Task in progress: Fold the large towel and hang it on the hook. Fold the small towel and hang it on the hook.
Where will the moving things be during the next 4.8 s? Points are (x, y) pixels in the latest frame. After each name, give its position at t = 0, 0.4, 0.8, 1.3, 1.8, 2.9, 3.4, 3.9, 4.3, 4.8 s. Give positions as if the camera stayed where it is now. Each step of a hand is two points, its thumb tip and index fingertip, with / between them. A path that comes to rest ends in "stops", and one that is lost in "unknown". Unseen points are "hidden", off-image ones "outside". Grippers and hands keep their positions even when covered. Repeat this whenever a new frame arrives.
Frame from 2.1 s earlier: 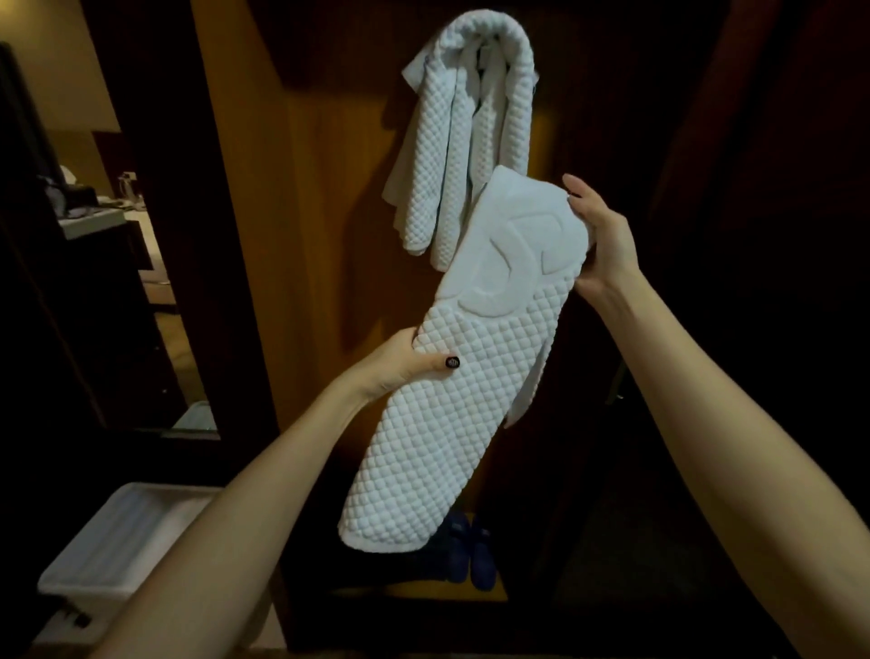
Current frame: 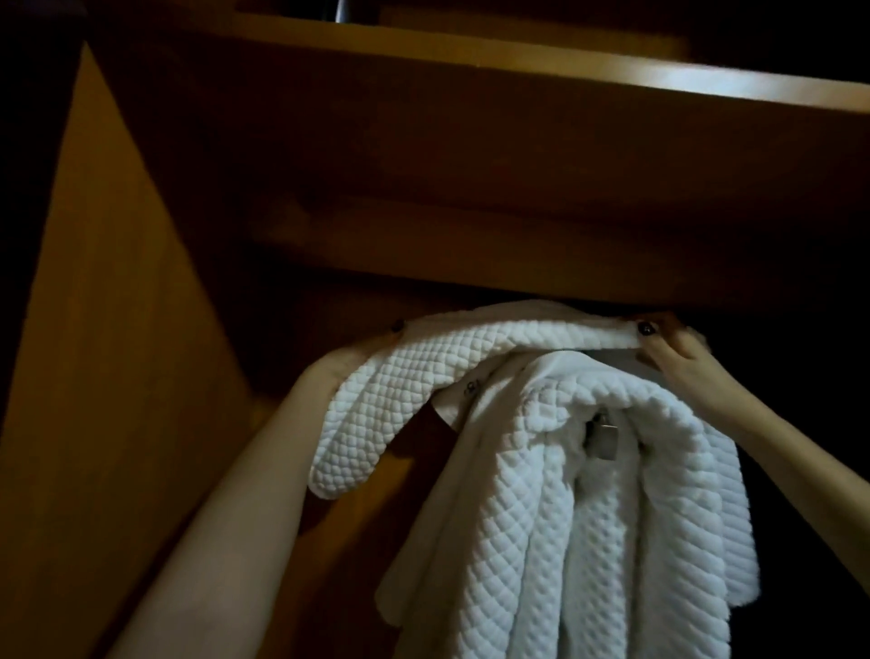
white quilted towel with embossed logo: (469, 334) (472, 354) (474, 370) (559, 349) (562, 353) (580, 352) (448, 657) hidden hidden hidden

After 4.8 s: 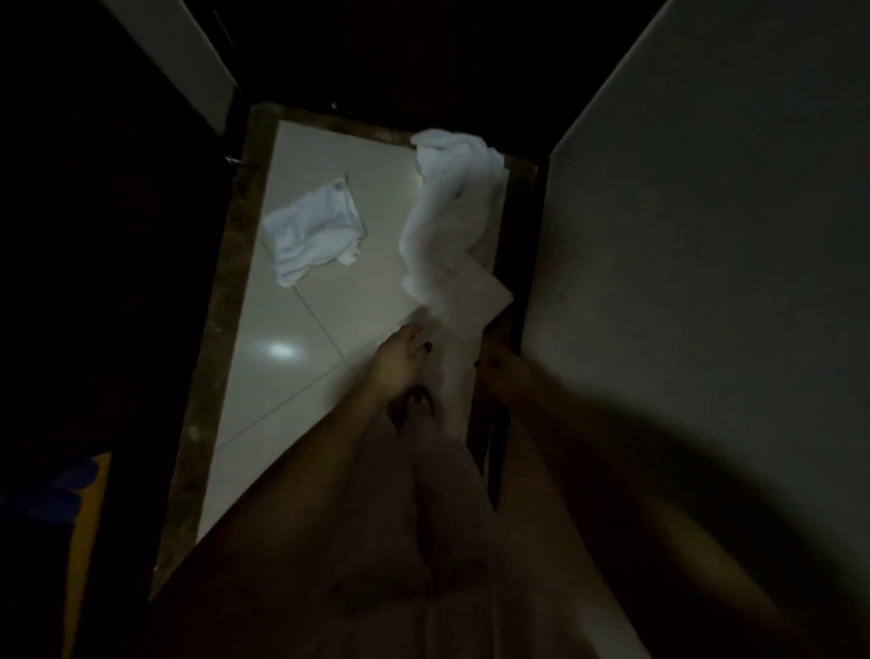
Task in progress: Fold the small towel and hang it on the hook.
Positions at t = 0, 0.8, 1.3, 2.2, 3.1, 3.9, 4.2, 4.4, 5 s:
small white towel with red flower emblem: (474, 299) (470, 292) (448, 299) (208, 117) hidden hidden hidden hidden hidden
left hand: (427, 343)/(418, 328) (427, 309)/(426, 292) (423, 298)/(417, 296) outside unknown
right hand: (482, 366)/(492, 351) (448, 323)/(457, 311) (455, 315)/(460, 315) (300, 1)/outside unknown

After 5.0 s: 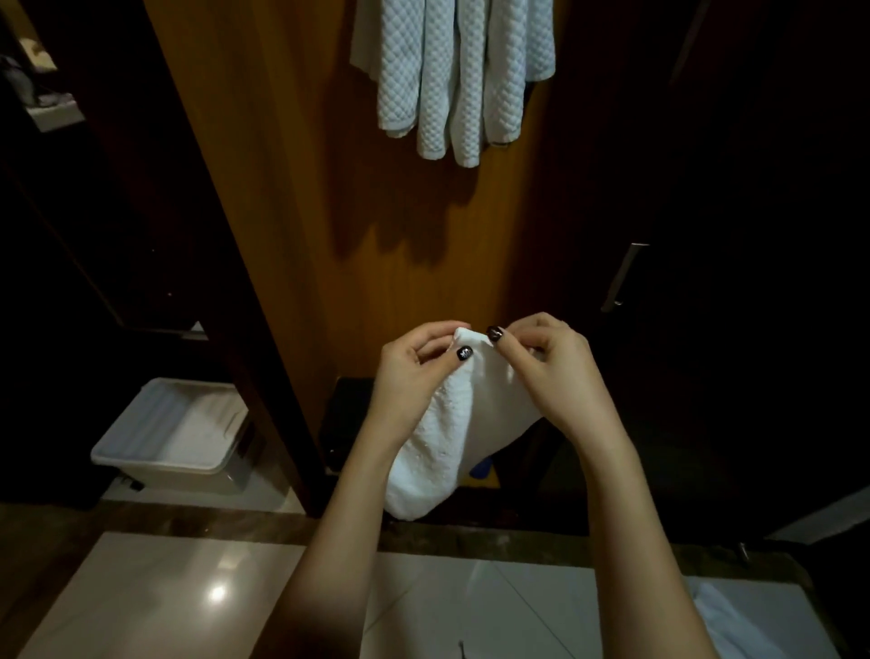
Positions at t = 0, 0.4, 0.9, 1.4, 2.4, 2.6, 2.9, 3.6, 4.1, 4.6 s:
small white towel with red flower emblem: (455, 414) (465, 410) (473, 411) (470, 434) (431, 429) (437, 448) (431, 436) (434, 376) (474, 357) (469, 286)
left hand: (470, 347)/(470, 323) (423, 327)/(421, 311) (422, 318)/(418, 305) (416, 320)/(417, 305) (413, 298)/(414, 289) (426, 303)/(427, 312) unknown
right hand: (488, 334)/(488, 355) (509, 356)/(541, 378) (516, 360)/(516, 332) (517, 350)/(522, 354) (462, 348)/(456, 336) (439, 341)/(452, 328) (436, 333)/(448, 324) (471, 285)/(458, 283) (492, 221)/(478, 238) (497, 278)/(500, 309)

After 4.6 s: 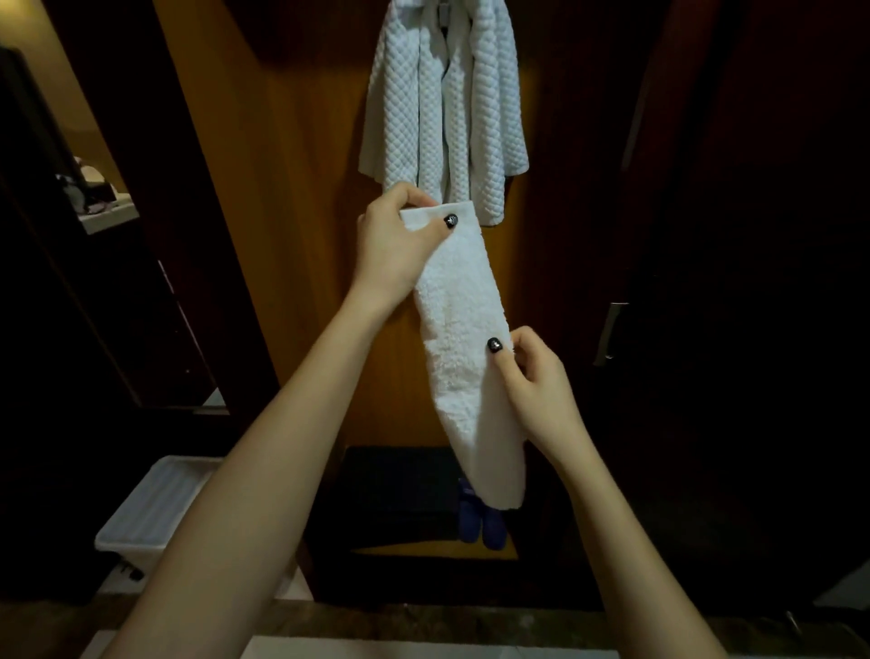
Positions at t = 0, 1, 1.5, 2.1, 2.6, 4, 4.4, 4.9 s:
small white towel with red flower emblem: (465, 347) (501, 291) (513, 329) (509, 283) (501, 282) (502, 324) (526, 335) (531, 328)
left hand: (449, 217)/(435, 214) (443, 171)/(432, 173) (529, 214)/(514, 200) (516, 377)/(466, 326) (422, 380)/(436, 379) (472, 396)/(458, 381) (470, 407)/(469, 413) (447, 377)/(444, 382)
right hand: (488, 339)/(493, 364) (566, 384)/(570, 390) (534, 240)/(533, 235) (543, 202)/(560, 210) (552, 204)/(562, 210) (531, 249)/(530, 253) (570, 242)/(571, 250) (603, 242)/(602, 253)

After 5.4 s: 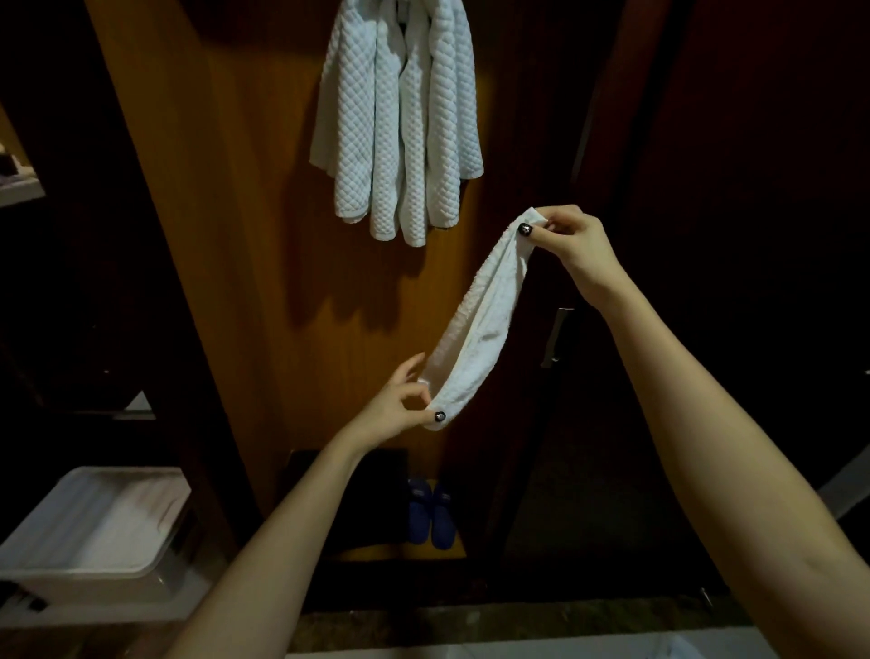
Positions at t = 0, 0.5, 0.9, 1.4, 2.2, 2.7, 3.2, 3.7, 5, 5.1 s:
small white towel with red flower emblem: (483, 323) (507, 305) (527, 293) (481, 322) (450, 305) (420, 125) outside outside outside outside
left hand: (440, 419)/(430, 415) (479, 402)/(473, 399) (492, 391)/(482, 406) (391, 346)/(398, 336) (349, 313)/(356, 301) (308, 132)/(324, 115) outside outside (409, 171)/(399, 145) (433, 249)/(430, 230)
right hand: (520, 232)/(519, 223) (531, 202)/(523, 199) (557, 186)/(551, 185) (565, 251)/(578, 263) (535, 265)/(532, 277) (541, 127)/(519, 107) outside (489, 1)/outside (457, 197)/(468, 191) (479, 278)/(490, 271)

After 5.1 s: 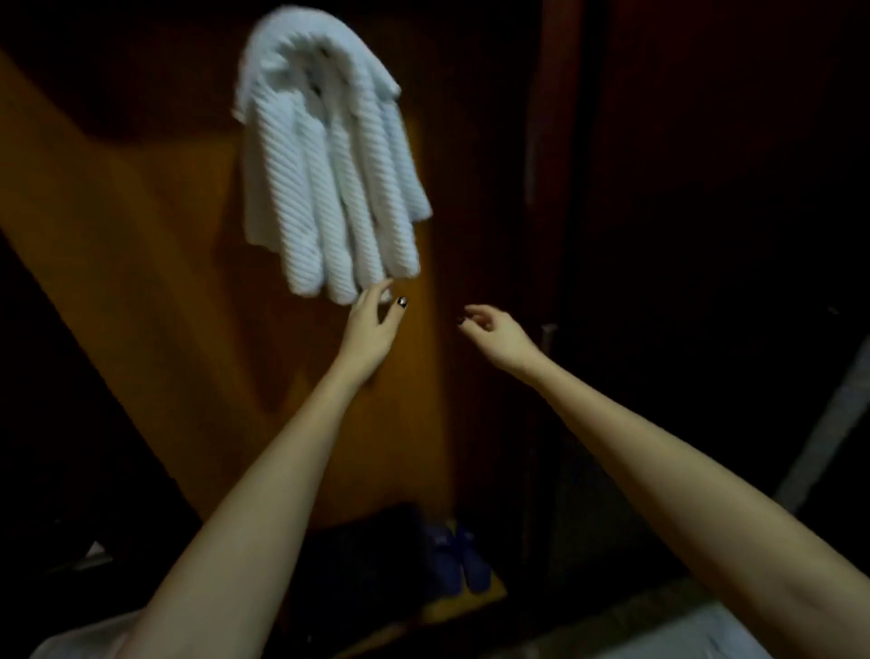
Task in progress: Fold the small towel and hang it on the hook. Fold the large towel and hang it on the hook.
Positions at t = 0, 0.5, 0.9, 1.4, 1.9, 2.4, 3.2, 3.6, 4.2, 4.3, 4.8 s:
left hand: (402, 304)/(392, 284) (684, 638)/(671, 601) outside outside outside outside outside outside outside outside outside
right hand: (458, 321)/(465, 308) outside outside outside outside outside outside outside outside outside outside

